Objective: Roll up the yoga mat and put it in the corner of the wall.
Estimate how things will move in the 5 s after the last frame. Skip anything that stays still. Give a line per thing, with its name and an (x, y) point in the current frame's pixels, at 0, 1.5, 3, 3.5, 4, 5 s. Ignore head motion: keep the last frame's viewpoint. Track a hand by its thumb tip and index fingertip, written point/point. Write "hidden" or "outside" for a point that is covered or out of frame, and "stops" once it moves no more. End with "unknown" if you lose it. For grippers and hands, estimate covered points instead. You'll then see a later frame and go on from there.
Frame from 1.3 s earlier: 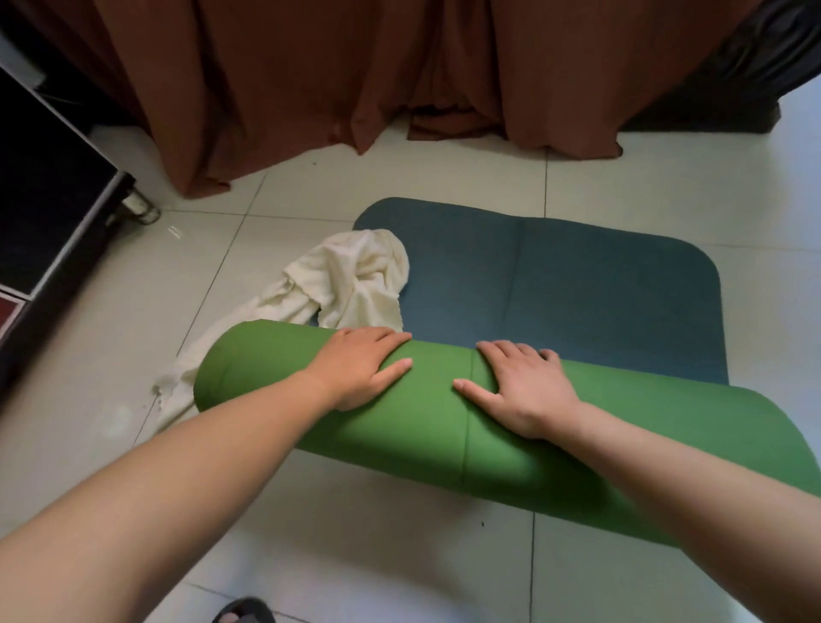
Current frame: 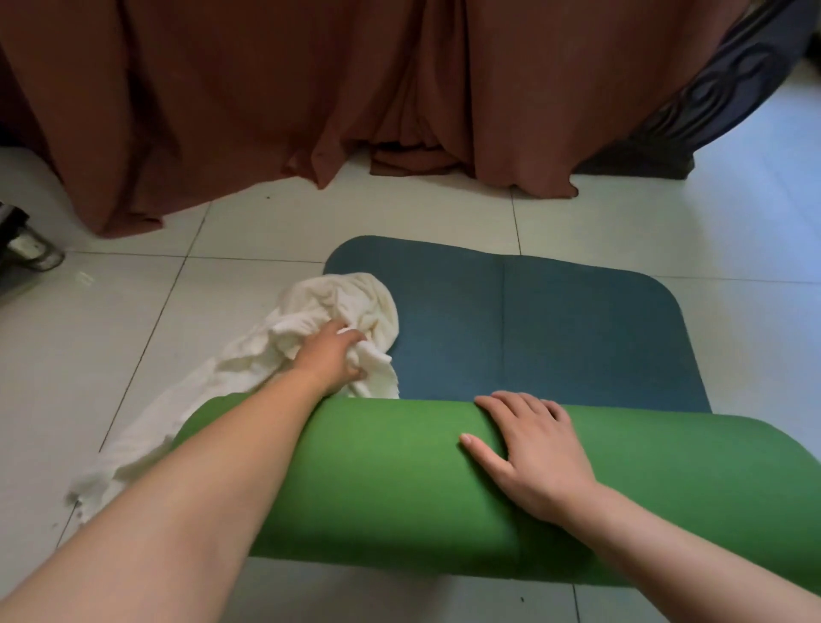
green and blue yoga mat: (494, 443) (519, 473) (601, 484) (645, 497) (646, 459) (654, 398)
cream white towel: (308, 340) (218, 353) stops
left hand: (366, 371)/(363, 336) (424, 444)/(417, 408) (359, 420)/(349, 392) (501, 452)/(480, 399) (535, 426)/(515, 380) (550, 386)/(536, 328)
right hand: (467, 431)/(473, 395) (523, 456)/(532, 414) (570, 470)/(551, 399) (625, 519)/(586, 424) (587, 401)/(578, 376) (608, 452)/(622, 365)

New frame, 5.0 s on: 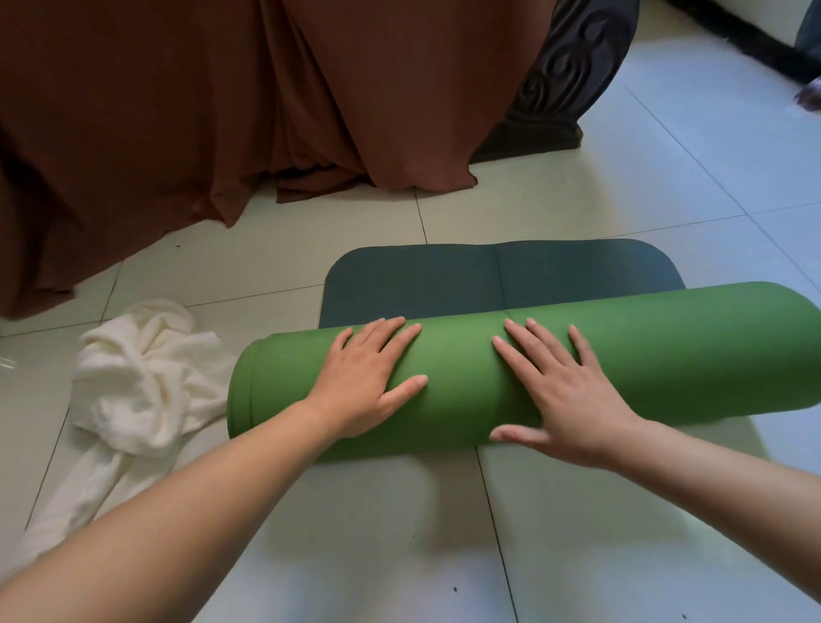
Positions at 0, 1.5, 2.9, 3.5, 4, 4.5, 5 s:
green and blue yoga mat: (526, 366) (499, 289) (455, 362) (451, 345) (431, 311) (445, 271) outside
left hand: (425, 376)/(417, 322) (359, 289)/(333, 261) (341, 441)/(314, 356) (349, 407)/(330, 318) (260, 381)/(177, 362) (254, 326)/(148, 293) outside
right hand: (488, 427)/(501, 340) (461, 331)/(469, 249) (425, 388)/(426, 311) (411, 414)/(387, 299) (381, 328)/(387, 270) (408, 299)/(404, 239) outside

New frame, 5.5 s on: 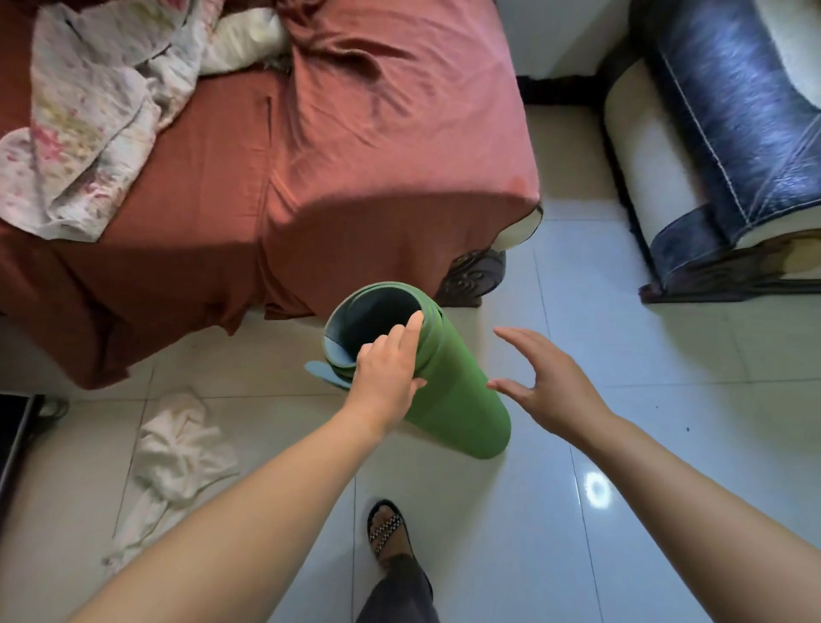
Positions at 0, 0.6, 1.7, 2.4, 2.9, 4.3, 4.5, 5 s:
green and blue yoga mat: (430, 372) (445, 347) (220, 600) hidden hidden hidden hidden hidden
left hand: (425, 373)/(415, 305) (460, 325)/(465, 282) unknown
right hand: (487, 383)/(493, 328) (502, 323)/(474, 258) unknown

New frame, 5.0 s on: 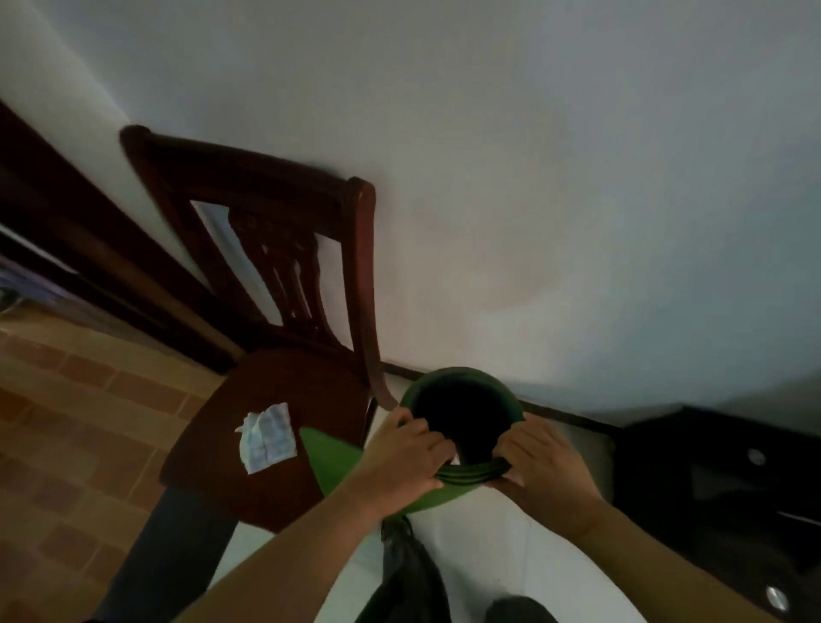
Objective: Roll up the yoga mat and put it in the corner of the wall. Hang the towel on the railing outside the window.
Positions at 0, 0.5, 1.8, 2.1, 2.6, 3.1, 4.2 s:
green and blue yoga mat: (443, 443) (447, 383) (425, 390) (416, 433) stops
left hand: (447, 480)/(448, 447) (436, 425)/(439, 397) (433, 420)/(425, 388) (438, 400)/(427, 376) (471, 384)/(458, 354) (420, 481)/(439, 433) unknown
right hand: (485, 490)/(494, 466) (473, 391)/(473, 380) (463, 402)/(458, 379) (471, 402)/(467, 374) (511, 419)/(516, 381) (493, 576)/(532, 537) unknown

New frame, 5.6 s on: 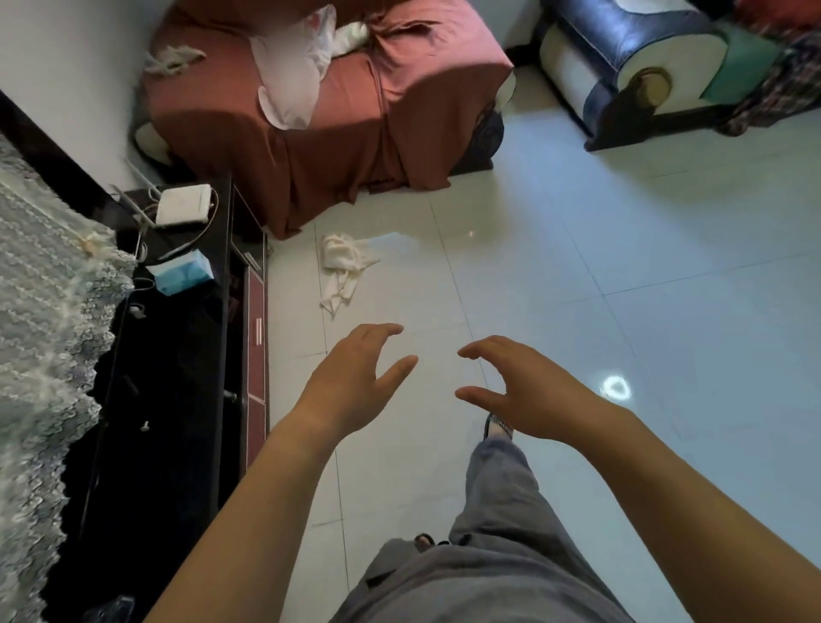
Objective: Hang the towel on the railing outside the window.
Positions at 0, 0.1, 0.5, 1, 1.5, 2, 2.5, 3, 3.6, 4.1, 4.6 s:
cream white towel: (343, 266) (343, 266) (343, 266) (343, 266) (343, 266) (343, 266) (343, 266) (343, 266) (358, 255) (380, 150) (422, 28)
left hand: (414, 352)/(403, 320) (430, 306)/(417, 280) (486, 175)/(471, 164) (470, 98)/(463, 91) (387, 43)/(380, 42) (329, 74)/(317, 79) (326, 173)/(318, 179) (348, 246)/(338, 250) (352, 245)/(347, 241) (343, 116)/(331, 116) outside
right hand: (453, 387)/(454, 345) (466, 333)/(466, 299) (523, 184)/(515, 171) (504, 98)/(496, 94) (415, 35)/(407, 33) (354, 54)/(343, 60) (337, 153)/(328, 156) (353, 241)/(338, 239) (359, 235)/(351, 234) (362, 116)/(361, 116) outside

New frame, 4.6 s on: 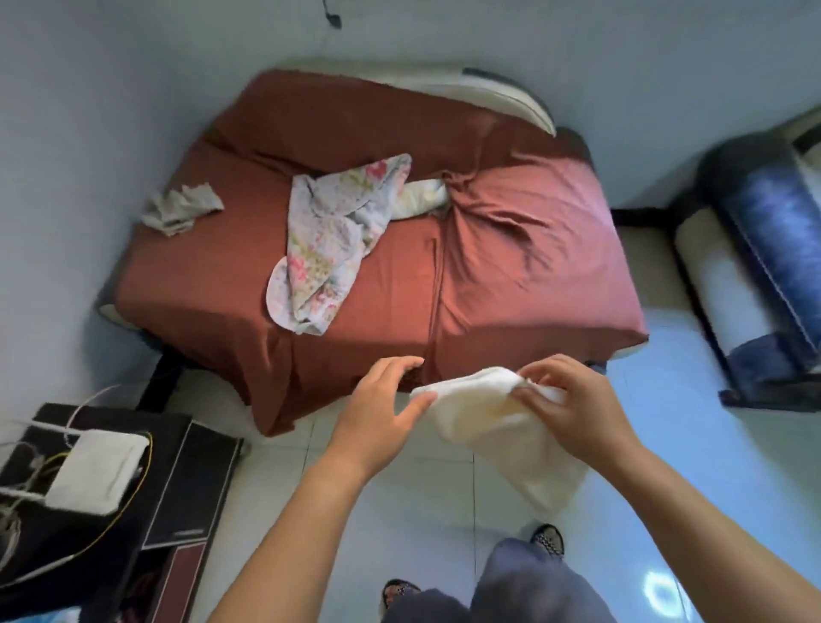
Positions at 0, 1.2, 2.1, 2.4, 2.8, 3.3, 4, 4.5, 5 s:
cream white towel: (507, 426) outside outside outside outside outside outside outside outside
left hand: (433, 392)/(425, 360) outside outside outside outside outside outside outside outside
right hand: (514, 393)/(518, 387) outside outside outside outside outside outside outside outside

